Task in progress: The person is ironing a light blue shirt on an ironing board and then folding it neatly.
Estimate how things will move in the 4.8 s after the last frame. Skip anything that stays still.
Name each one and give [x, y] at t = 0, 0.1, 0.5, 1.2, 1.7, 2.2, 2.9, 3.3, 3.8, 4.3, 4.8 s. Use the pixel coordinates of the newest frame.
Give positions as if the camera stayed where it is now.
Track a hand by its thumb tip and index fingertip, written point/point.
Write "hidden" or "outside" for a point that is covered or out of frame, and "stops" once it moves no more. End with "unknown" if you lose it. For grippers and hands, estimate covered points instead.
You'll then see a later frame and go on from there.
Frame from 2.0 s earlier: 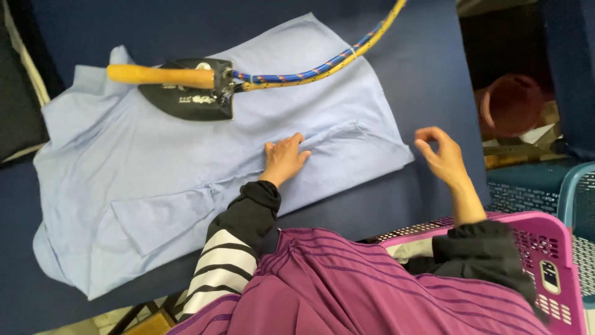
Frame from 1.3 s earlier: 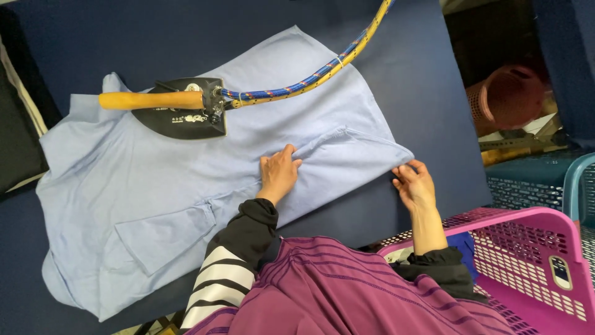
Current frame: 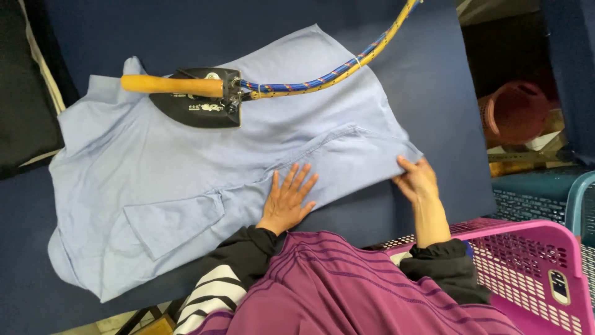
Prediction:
light blue shirt: [232, 163] [236, 160] [221, 162] [218, 164] [208, 163] [223, 160] [224, 157] [205, 170] stops
black steam iron with wooden handle: [195, 96] [195, 96] [195, 96] [205, 98] [173, 241] [237, 229] [368, 176] [371, 155] [279, 190] [325, 158] [408, 71]
left hand: [314, 203]/[317, 176] [314, 202]/[318, 175] [316, 204]/[319, 175] [123, 293]/[110, 289] [111, 283]/[104, 291] [127, 273]/[127, 281] [111, 284]/[111, 291] [219, 198]/[211, 190] [213, 196]/[212, 185] [127, 214]/[119, 204] [85, 202]/[72, 190]
right hand: [402, 155]/[411, 153] [411, 159]/[433, 155] [400, 139]/[416, 115] [202, 92]/[192, 73] [177, 238]/[154, 239] [248, 233]/[230, 229] [384, 173]/[383, 158] [389, 161]/[381, 140] [294, 190]/[285, 182] [346, 159]/[339, 139] [428, 64]/[434, 56]

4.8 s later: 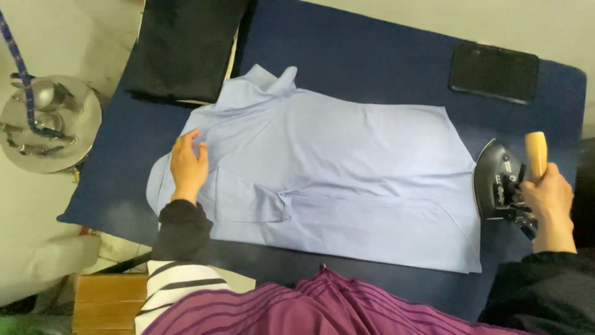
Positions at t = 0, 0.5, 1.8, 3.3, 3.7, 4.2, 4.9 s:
light blue shirt: [321, 177] [321, 168] [312, 199] [305, 199] [298, 193] [303, 195] [309, 197]
black steam iron with wooden handle: [507, 181] [511, 164] [506, 158] stops
left hand: [200, 145]/[198, 132] [196, 117]/[193, 108] [181, 168]/[195, 165] [191, 152]/[182, 152] [243, 158]/[234, 144] [294, 206]/[294, 201] [184, 173]/[175, 173]
right hand: [532, 185]/[540, 180] [535, 165]/[542, 161] [292, 161]/[296, 161] [318, 212]/[313, 191] [382, 212]/[377, 203] [449, 234]/[434, 227] [503, 137]/[526, 118]

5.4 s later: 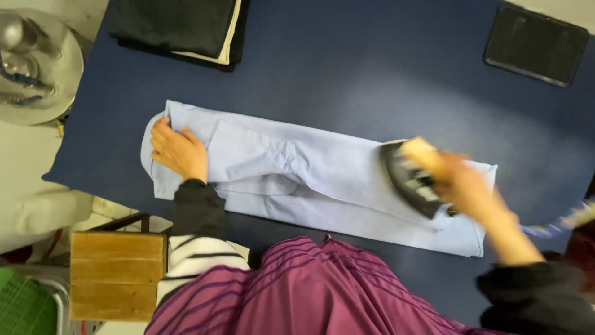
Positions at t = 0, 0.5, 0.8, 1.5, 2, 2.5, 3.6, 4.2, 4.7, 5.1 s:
light blue shirt: [316, 179] [316, 179] [316, 179] [329, 176] [361, 178] [297, 174] [324, 160] [350, 144] stops
black steam iron with wooden handle: [416, 177] [390, 165] [522, 200] [532, 172] stops
left hand: [185, 129]/[170, 121] [223, 133]/[195, 119] [233, 132]/[201, 115] [362, 187]/[356, 154] [399, 179]/[400, 156] [247, 164]/[243, 149] [333, 120]/[336, 109] [292, 187]/[295, 184] [309, 182]/[303, 173] [358, 209]/[360, 184]
right hand: [435, 183]/[439, 163] [416, 170]/[417, 154] [545, 208]/[561, 202] [461, 203]/[488, 207] [511, 179]/[500, 191] [346, 199]/[361, 167] [390, 206]/[407, 203] [402, 231]/[394, 218] [396, 164]/[403, 168] [313, 65]/[309, 56]

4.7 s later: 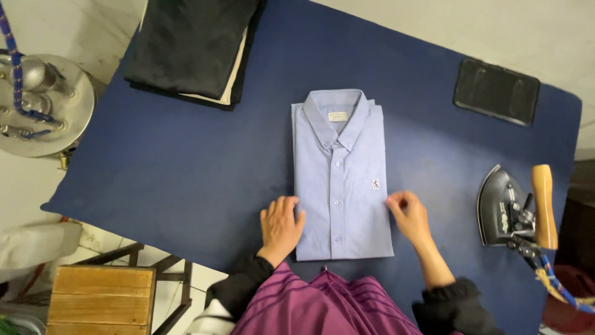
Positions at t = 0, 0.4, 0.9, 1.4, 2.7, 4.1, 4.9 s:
black steam iron with wooden handle: [511, 207] [511, 207] [511, 207] [511, 207] [479, 219] [357, 242] [413, 141]
left hand: [303, 217]/[298, 207] [350, 243]/[351, 218] [347, 245]/[363, 221] [315, 171]/[319, 154] [329, 162]/[329, 156] [275, 233]/[276, 236] [286, 236]/[285, 234]
right hand: [385, 200]/[392, 204] [308, 111]/[304, 102] [296, 109]/[309, 110] [391, 81]/[386, 87] [494, 214]/[502, 189] [370, 254]/[348, 247] [426, 126]/[432, 113]

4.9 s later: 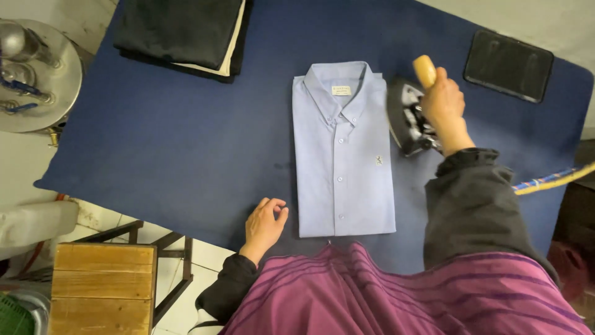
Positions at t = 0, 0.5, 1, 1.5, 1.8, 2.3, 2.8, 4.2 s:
light blue shirt: [343, 154] [346, 153] [289, 71] outside outside [190, 7] [209, 29] [186, 9]
black steam iron with wooden handle: [416, 114] [449, 126] stops
left hand: [286, 210]/[284, 208] [315, 195]/[303, 183] [189, 60]/[200, 14] outside [146, 9]/outside [132, 32]/[116, 9] outside outside
right hand: [430, 97]/[438, 83] [375, 189]/[377, 187] [350, 55]/[357, 4] [209, 4]/outside [235, 27]/outside [190, 37]/[224, 38] outside outside

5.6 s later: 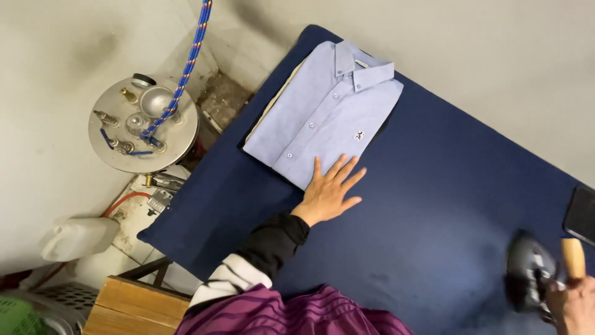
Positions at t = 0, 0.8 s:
black steam iron with wooden handle: [537, 274] [349, 152]
left hand: [355, 195]/[358, 165] [303, 247]/[308, 235]
right hand: [551, 284]/[573, 286] [368, 148]/[361, 131]

